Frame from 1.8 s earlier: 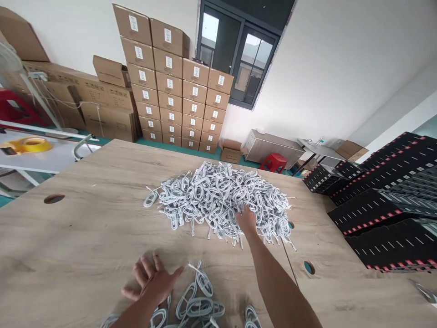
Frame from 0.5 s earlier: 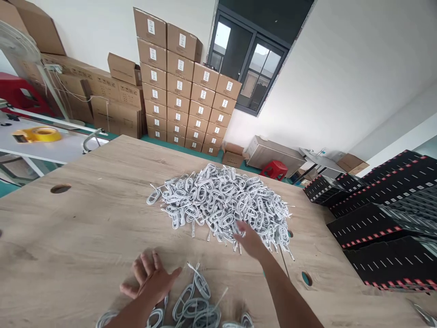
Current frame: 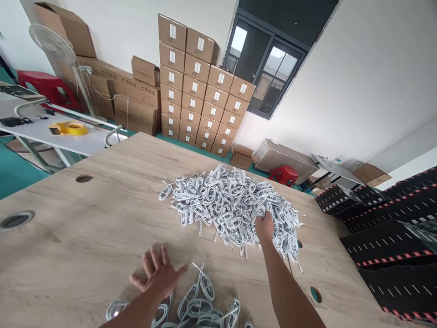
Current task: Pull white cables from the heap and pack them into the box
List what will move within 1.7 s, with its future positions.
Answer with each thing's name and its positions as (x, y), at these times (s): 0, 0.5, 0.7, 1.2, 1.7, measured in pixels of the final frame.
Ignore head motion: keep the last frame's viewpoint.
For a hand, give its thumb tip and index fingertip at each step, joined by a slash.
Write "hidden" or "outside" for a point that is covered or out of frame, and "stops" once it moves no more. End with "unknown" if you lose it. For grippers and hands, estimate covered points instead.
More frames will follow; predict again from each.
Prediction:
handful of coiled white cables: hidden hidden (248, 223) (251, 249) (246, 227)
right hand: (257, 217)/(257, 209) (238, 226)/(234, 221) (243, 220)/(244, 219) (249, 253)/(248, 250) (243, 231)/(243, 233)

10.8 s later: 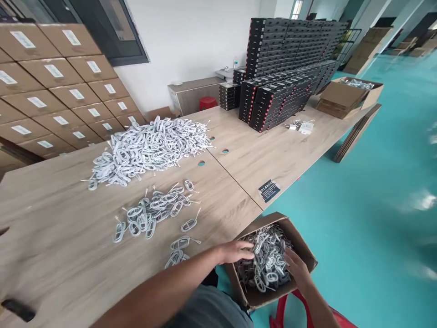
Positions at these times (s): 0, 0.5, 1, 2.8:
large bunch of coiled white cables: (268, 255) (232, 255) hidden hidden
medium bunch of coiled white cables: (154, 209) (154, 209) (136, 222) (244, 242)
left hand: (257, 259)/(255, 248) (160, 312)/(159, 285) (132, 249)/(110, 240) (259, 224)/(259, 220)
right hand: (284, 252)/(282, 248) (199, 196)/(204, 187) (156, 212)/(159, 203) (243, 236)/(256, 215)

